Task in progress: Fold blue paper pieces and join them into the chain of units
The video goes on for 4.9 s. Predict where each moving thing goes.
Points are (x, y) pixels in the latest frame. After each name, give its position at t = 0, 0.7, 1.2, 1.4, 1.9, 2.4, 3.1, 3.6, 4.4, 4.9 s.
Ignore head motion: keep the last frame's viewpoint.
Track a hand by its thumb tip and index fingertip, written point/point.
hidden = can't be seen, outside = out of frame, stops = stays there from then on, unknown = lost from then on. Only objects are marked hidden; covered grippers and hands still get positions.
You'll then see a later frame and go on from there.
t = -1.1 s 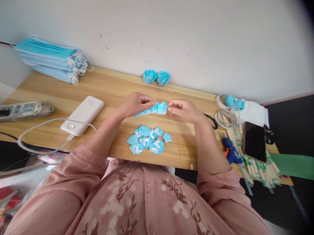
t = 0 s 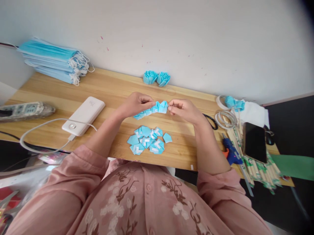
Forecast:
chain of blue paper units: (149, 111) (149, 111) (148, 113) (148, 113) (146, 116) (146, 114) (151, 107) (149, 106) (147, 109) (143, 107)
folded blue paper piece: (163, 107) (163, 108) (163, 107) (162, 107) (161, 110) (160, 106) (166, 100) (165, 100) (162, 103) (162, 101)
left hand: (156, 104)/(151, 109) (157, 105)/(152, 110) (156, 105)/(152, 110) (158, 105)/(151, 111) (160, 108)/(155, 112) (158, 105)/(152, 110) (159, 100)/(153, 106) (158, 98)/(153, 103) (158, 99)/(151, 105) (155, 97)/(149, 102)

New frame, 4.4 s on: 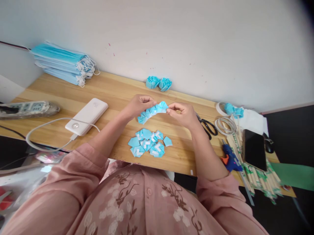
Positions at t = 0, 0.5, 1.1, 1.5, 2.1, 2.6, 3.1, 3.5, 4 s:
chain of blue paper units: (149, 112) (146, 110) (146, 114) (147, 115) (148, 115) (149, 115) (147, 114) (148, 114) (159, 103)
folded blue paper piece: (163, 107) (164, 105) (162, 109) (162, 110) (162, 110) (162, 111) (160, 107) (161, 108) (174, 100)
left hand: (160, 103)/(153, 108) (157, 100)/(151, 105) (160, 105)/(152, 109) (160, 106)/(152, 111) (160, 106)/(152, 111) (161, 109)/(155, 110) (160, 107)/(153, 109) (159, 106)/(155, 109) (156, 93)/(159, 100)
right hand: (167, 110)/(166, 112) (169, 109)/(168, 112) (166, 112)/(168, 116) (165, 113)/(168, 117) (165, 113)/(167, 117) (165, 114)/(167, 117) (171, 103)/(165, 100) (155, 113)/(155, 100) (167, 105)/(168, 93)

